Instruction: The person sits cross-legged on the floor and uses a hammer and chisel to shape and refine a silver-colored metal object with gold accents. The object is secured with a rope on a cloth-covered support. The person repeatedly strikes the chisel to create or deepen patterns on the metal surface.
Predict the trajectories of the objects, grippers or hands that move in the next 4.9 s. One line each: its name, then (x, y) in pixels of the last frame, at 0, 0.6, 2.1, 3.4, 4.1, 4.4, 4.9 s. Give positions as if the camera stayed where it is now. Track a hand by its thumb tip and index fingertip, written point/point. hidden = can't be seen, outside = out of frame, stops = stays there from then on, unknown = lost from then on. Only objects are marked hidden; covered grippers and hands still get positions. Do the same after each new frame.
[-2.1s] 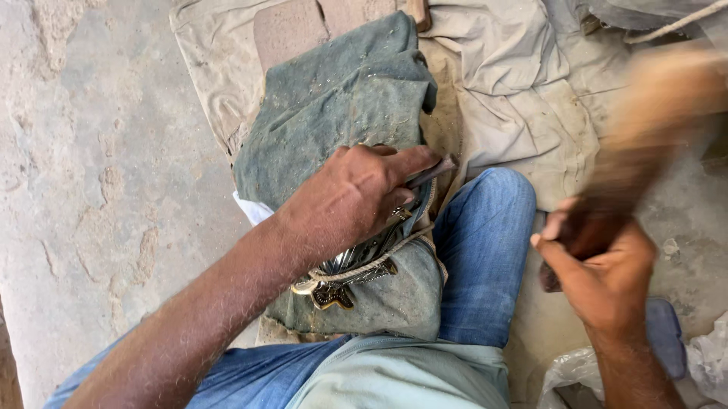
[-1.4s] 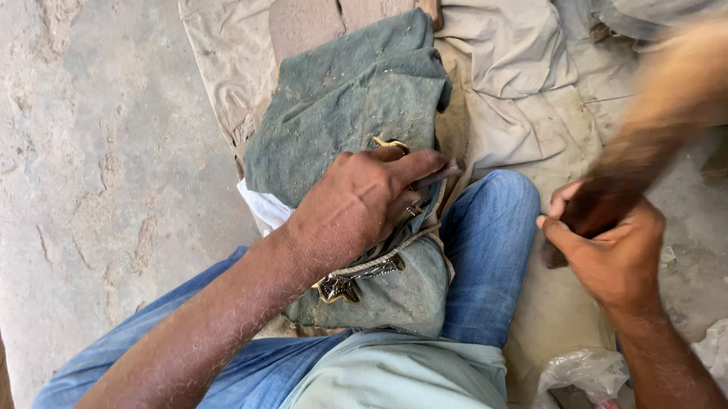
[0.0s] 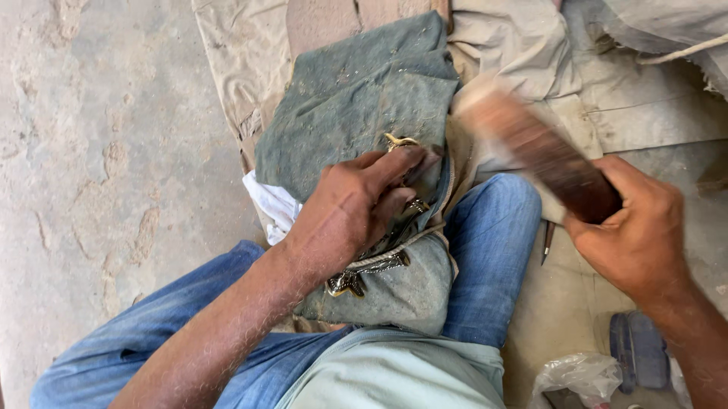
wooden mallet stick: (544, 157) (529, 169) (511, 140) (551, 121) (492, 181) (548, 139) (496, 190)
steel chisel: (422, 166) (415, 174) (397, 173) (383, 192) (380, 198) (380, 197) (372, 204)
left hand: (415, 197)/(427, 156) (405, 202)/(415, 165) (397, 205)/(396, 165) (386, 215)/(382, 181) (386, 216)/(380, 182) (383, 221)/(378, 185) (380, 225)/(374, 189)
right hand: (559, 201)/(570, 179) (574, 202)/(582, 175) (557, 196)/(569, 166) (563, 210)/(564, 165) (572, 214)/(567, 172) (566, 210)/(567, 172) (568, 212)/(569, 185)

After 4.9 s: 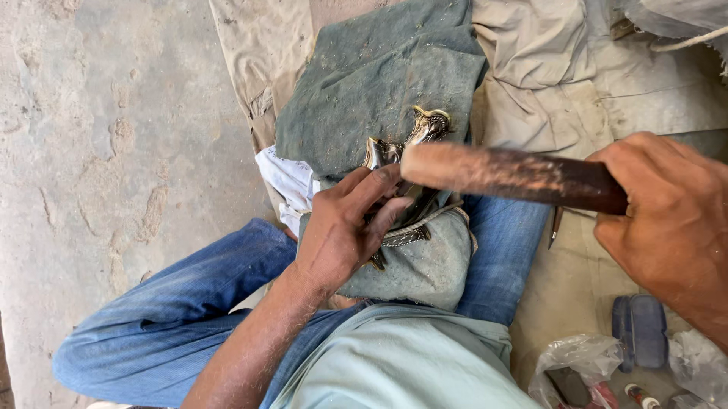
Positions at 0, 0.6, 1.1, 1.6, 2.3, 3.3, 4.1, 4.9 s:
wooden mallet stick: (518, 177) (522, 175) (504, 169) (542, 151) (514, 204) (490, 181) (503, 337) (503, 337)
steel chisel: (398, 186) (400, 187) (404, 194) (400, 198) (391, 207) (400, 229) (333, 265) (346, 270)
silver and gold metal vase: (402, 199) (406, 195) (404, 196) (406, 198) (405, 187) (396, 196) (398, 190) (386, 171)
left hand: (406, 207)/(401, 171) (405, 210)/(402, 181) (407, 218)/(404, 189) (404, 220)/(397, 193) (403, 222)/(399, 191) (398, 238)/(397, 215) (365, 262)/(349, 228) (388, 268)/(369, 234)
right hand: (589, 199)/(592, 172) (585, 204)/(584, 167) (570, 210)/(577, 173) (575, 211)/(575, 169) (587, 208)/(594, 186) (578, 219)/(575, 188) (492, 288)/(500, 268) (438, 221)/(440, 179)

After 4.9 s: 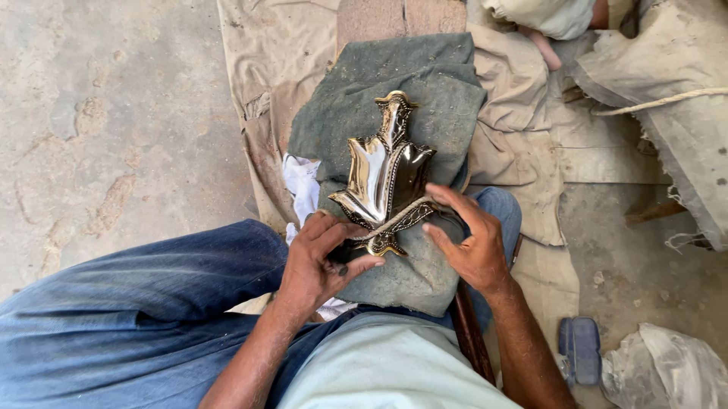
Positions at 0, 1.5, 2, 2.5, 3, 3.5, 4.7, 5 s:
steel chisel: (337, 268) hidden (304, 138) (253, 206) (251, 207) (250, 206) (252, 197) (252, 198)
silver and gold metal vase: (387, 176) (391, 208) (355, 208) (343, 226) (337, 226) stops
thin metal scribing tool: (518, 248) (527, 276) (543, 223) (453, 219) (439, 222) (431, 218) (427, 234) (424, 234)
left hand: (379, 268)/(363, 234) (415, 132)/(400, 108) (340, 114)/(307, 136) (300, 156)/(266, 195) (290, 154)/(265, 195) (289, 153)/(265, 194) (287, 153)/(269, 188) (286, 154)/(267, 188)
right hand: (426, 229)/(434, 190) (536, 273)/(552, 264) (517, 241)/(526, 223) (406, 226)/(422, 212) (405, 227)/(419, 204) (396, 223)/(402, 208) (395, 239)/(402, 225) (393, 238)/(400, 224)

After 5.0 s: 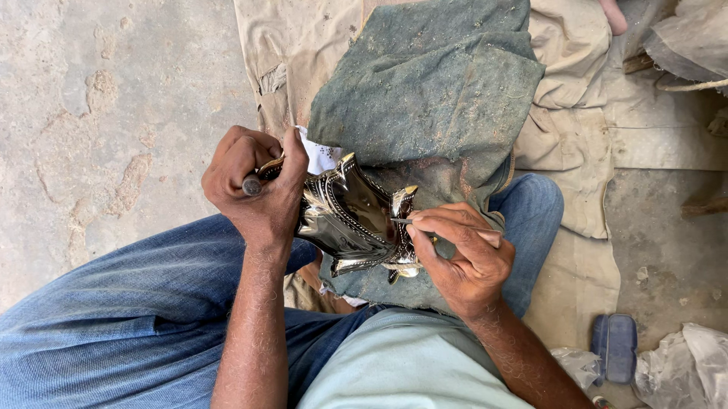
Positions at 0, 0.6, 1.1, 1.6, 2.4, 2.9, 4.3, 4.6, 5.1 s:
steel chisel: (253, 184) (252, 180) (254, 177) (258, 178) (258, 180) (260, 179) (259, 178) (260, 173) (286, 152)
silver and gold metal vase: (345, 214) (343, 211) (343, 211) (343, 212) (338, 214) (340, 211) (336, 212) (337, 207) (374, 208)
thin metal scribing tool: (446, 228) (446, 238) (445, 241) (445, 215) (438, 217) (441, 232) (437, 242) (439, 241) (517, 273)
left hand: (290, 133)/(269, 173) (286, 130)/(269, 169) (289, 130)/(273, 163) (292, 128)/(271, 166) (292, 129)/(271, 167) (293, 129)/(273, 164) (293, 131)/(273, 165) (293, 129)/(273, 161) (329, 110)/(306, 138)
right hand: (409, 230)/(419, 217) (411, 240)/(419, 232) (411, 245)/(417, 240) (409, 212)/(418, 201) (401, 219)/(409, 208) (405, 233)/(414, 224) (402, 246)/(407, 239) (403, 243)/(409, 238) (480, 260)/(489, 259)

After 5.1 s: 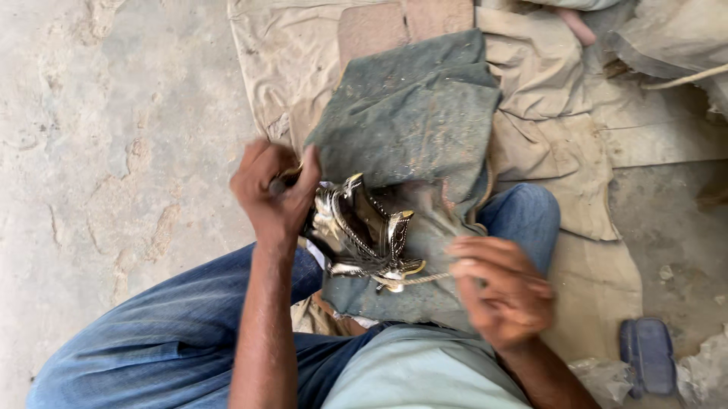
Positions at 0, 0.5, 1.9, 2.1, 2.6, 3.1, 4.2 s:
wooden mallet stick: hidden (491, 325) (529, 264) (616, 225) (619, 210) (620, 226) (586, 203)
steel chisel: (278, 185) (398, 126) (462, 164) (483, 149) (497, 159) (489, 171) (483, 176)
silver and gold metal vase: (353, 225) (425, 198) (435, 188) stops
thin metal scribing tool: (495, 276) (545, 303) hidden hidden (545, 293) stops
left hand: (311, 146)/(293, 172) (427, 107)/(415, 103) (454, 190)/(460, 153) (471, 177)/(486, 135) (480, 177)/(508, 147) (473, 185)/(505, 158) (465, 192)/(496, 161)
right hand: (460, 266)/(464, 264) (535, 314)/(534, 296) (508, 288)/(514, 271) (555, 275)/(578, 252) (556, 252)/(579, 244) (556, 243)/(575, 244) (551, 237)/(567, 234)

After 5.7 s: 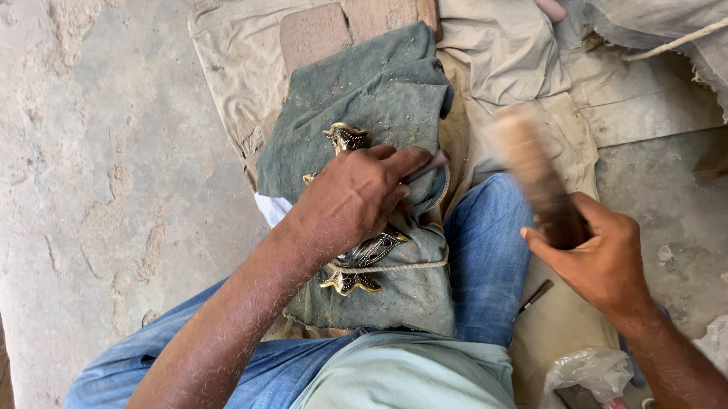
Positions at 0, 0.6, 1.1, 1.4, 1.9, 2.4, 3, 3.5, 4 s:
wooden mallet stick: (541, 184) (520, 189) (585, 177) (565, 179) (522, 185) (582, 173) (525, 183) (585, 171) (523, 194)
left hand: (410, 192)/(431, 153) (410, 194)/(427, 157) (411, 196)/(429, 159) (412, 196)/(426, 161) (418, 196)/(430, 160) (416, 199)/(432, 160) (413, 196)/(428, 163) (415, 199)/(425, 161) (418, 201)/(425, 171)

